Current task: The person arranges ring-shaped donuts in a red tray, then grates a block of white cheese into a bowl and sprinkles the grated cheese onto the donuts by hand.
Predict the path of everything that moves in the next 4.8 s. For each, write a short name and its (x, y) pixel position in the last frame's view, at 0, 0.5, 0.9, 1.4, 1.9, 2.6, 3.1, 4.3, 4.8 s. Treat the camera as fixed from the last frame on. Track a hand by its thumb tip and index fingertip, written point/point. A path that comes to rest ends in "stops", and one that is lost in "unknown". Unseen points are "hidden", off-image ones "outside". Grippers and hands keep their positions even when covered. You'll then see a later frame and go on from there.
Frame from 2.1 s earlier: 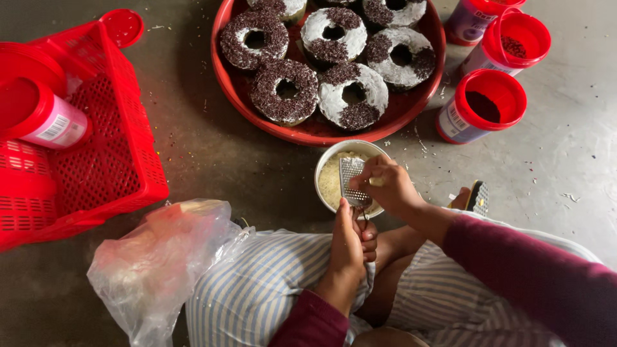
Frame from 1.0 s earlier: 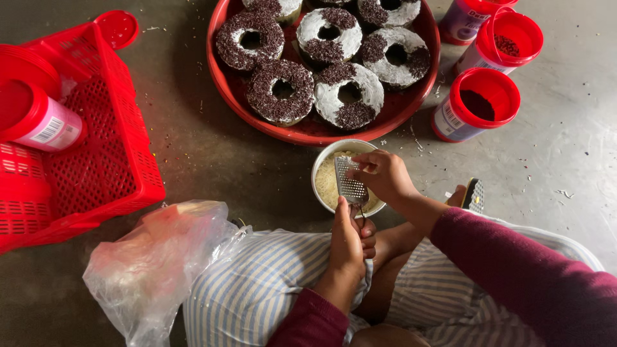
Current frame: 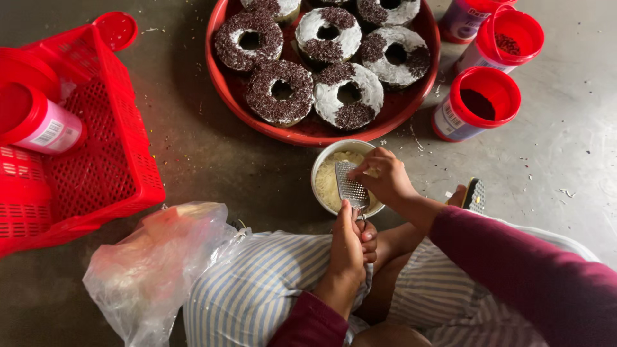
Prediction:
left hand: (341, 201)/(366, 208) (337, 200)/(365, 202) (344, 207)/(365, 222) (337, 206)/(364, 208) (334, 208)/(358, 227) (336, 208)/(356, 234) (337, 208)/(362, 208) (340, 206)/(364, 223) (338, 206)/(360, 240)
right hand: (353, 181)/(356, 174) (350, 180)/(352, 175) (348, 178)/(352, 162) (352, 158)/(345, 161) (359, 163)/(350, 156) (347, 158)/(347, 153) (356, 194)/(351, 189) (355, 190)/(354, 185) (351, 190)/(354, 184)

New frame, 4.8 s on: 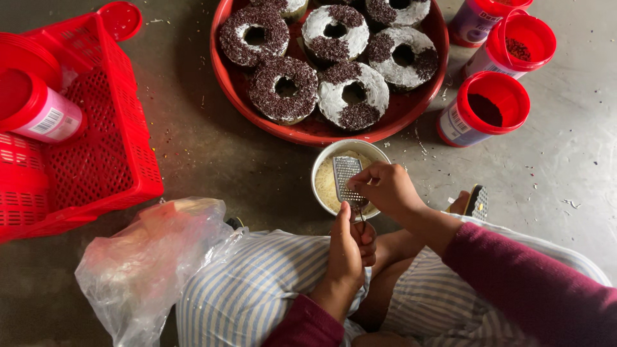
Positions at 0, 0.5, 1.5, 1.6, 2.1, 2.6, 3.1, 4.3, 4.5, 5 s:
small metal hand grater: (350, 184) (352, 185) (362, 191) (361, 192) (360, 192) (367, 188) (366, 188) (349, 187) stops
left hand: (340, 203)/(361, 238) (338, 206)/(359, 243) (351, 210)/(368, 250) (348, 209)/(371, 239) (344, 209)/(370, 246) (343, 208)/(370, 247) (347, 209)/(380, 209) (335, 205)/(360, 238) (335, 202)/(363, 234) (334, 199)/(366, 199)
right hand: (353, 187)/(355, 181) (353, 179)/(360, 173) (358, 165)/(355, 165) (360, 165)/(355, 166) (366, 186)/(367, 176) (377, 166)/(371, 156) (374, 159)/(371, 153) (363, 159)/(360, 155) (365, 178)/(361, 172) (356, 184)/(354, 174)

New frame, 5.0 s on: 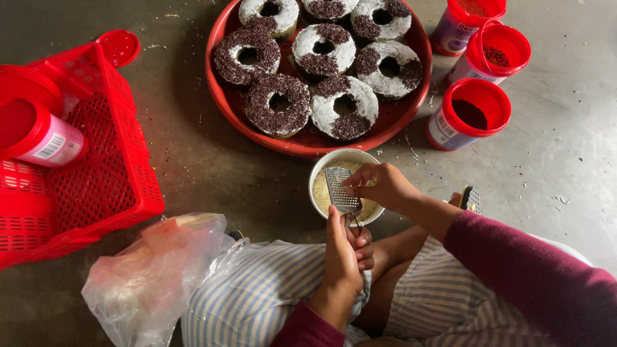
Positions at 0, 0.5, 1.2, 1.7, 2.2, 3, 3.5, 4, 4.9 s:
small metal hand grater: (343, 193) (343, 192) (355, 194) (364, 198) (345, 193) (337, 195) (319, 195) (128, 225) (138, 258)
left hand: (329, 207)/(360, 206) (328, 201)/(360, 206) (343, 213)/(365, 222) (361, 222)/(371, 247) (338, 211)/(353, 226) (328, 204)/(347, 216) (315, 207)/(328, 218) (138, 258)/(153, 261) (211, 190)/(207, 179)
right hand: (350, 192)/(347, 183) (348, 194)/(351, 188) (355, 168)/(350, 166) (353, 168)/(352, 174) (374, 169)/(363, 162) (367, 206)/(338, 184) (361, 192)/(357, 178) (363, 196)/(351, 171) (356, 192)/(347, 181)

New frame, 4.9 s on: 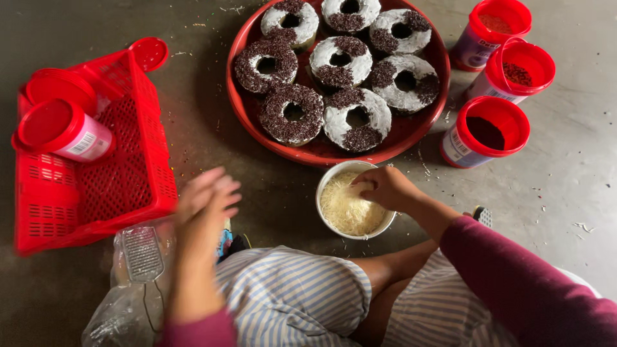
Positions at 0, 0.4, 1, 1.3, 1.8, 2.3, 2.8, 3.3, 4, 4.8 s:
white bowl of grated cheese: (357, 200) (357, 203) (388, 207) stops
round red tray of donuts: (338, 74) (338, 74) (330, 75) (331, 87) (323, 92) stops
pinch of grated cheese: hidden hidden hidden hidden hidden (398, 196) (396, 198) (402, 189) (373, 139) (366, 138)
left hand: (221, 193)/(217, 180) (323, 194)/(321, 186) (305, 165)/(297, 170) (296, 173)/(291, 177) (228, 154)/(215, 164) (199, 149)/(211, 149) (211, 146)/(224, 146) (218, 144)/(230, 145) (221, 139)/(231, 144) (223, 139)/(232, 146)
right hand: (364, 197)/(354, 186) (363, 199)/(358, 192) (390, 204)/(383, 195) (392, 205)/(383, 196) (395, 192)/(389, 184) (401, 206)/(392, 199) (398, 209)/(390, 202) (401, 194)/(393, 192) (382, 144)/(373, 137) (374, 124)/(358, 124)

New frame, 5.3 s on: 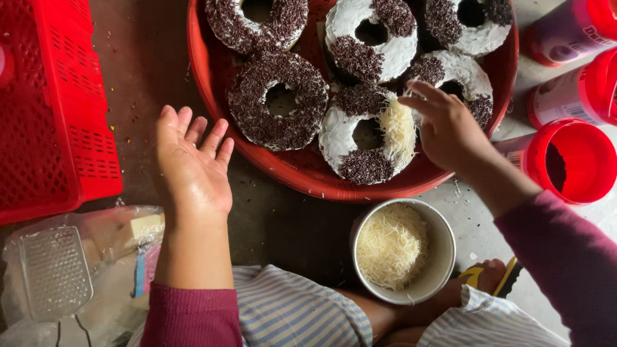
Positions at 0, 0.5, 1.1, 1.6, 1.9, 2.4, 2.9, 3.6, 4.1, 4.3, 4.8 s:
left hand: (162, 112)/(186, 108) (165, 114)/(187, 111) (168, 114)/(189, 110) (172, 117)/(191, 114) (173, 119)/(192, 116) (171, 118)/(189, 114) (171, 116)/(189, 114) stops
right hand: (427, 116)/(400, 101) (435, 120)/(400, 93) (439, 154)/(413, 124) (429, 167)/(396, 141) (431, 175)/(400, 151) (421, 175)/(389, 153) (426, 179)/(401, 161) (406, 159)/(409, 118) (410, 151)/(410, 108) (412, 217)/(395, 193) (415, 235)/(406, 226)

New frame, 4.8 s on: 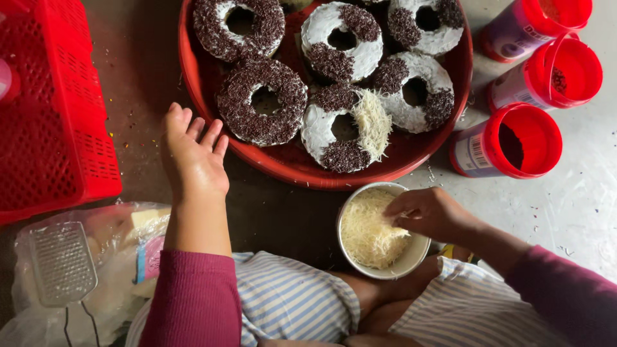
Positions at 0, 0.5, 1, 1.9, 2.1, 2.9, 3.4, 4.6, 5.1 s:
pinch of grated cheese: (396, 227) (400, 240) (348, 157) (318, 130) (316, 127) stops
left hand: (171, 107)/(184, 108) (165, 106)/(179, 102) (166, 105)/(179, 98) (165, 101)/(182, 94) (164, 102)/(180, 94) (164, 104)/(180, 96) (166, 104)/(182, 96) (167, 103)/(178, 98) (172, 108)/(182, 100)
right hand: (395, 221)/(387, 214) (399, 245)/(388, 235) (360, 155)/(349, 149) (327, 118)/(313, 112) (331, 104)/(314, 101) (350, 117)/(325, 97) (348, 129)/(317, 126) (332, 165)/(316, 136) (312, 167)/(316, 119)

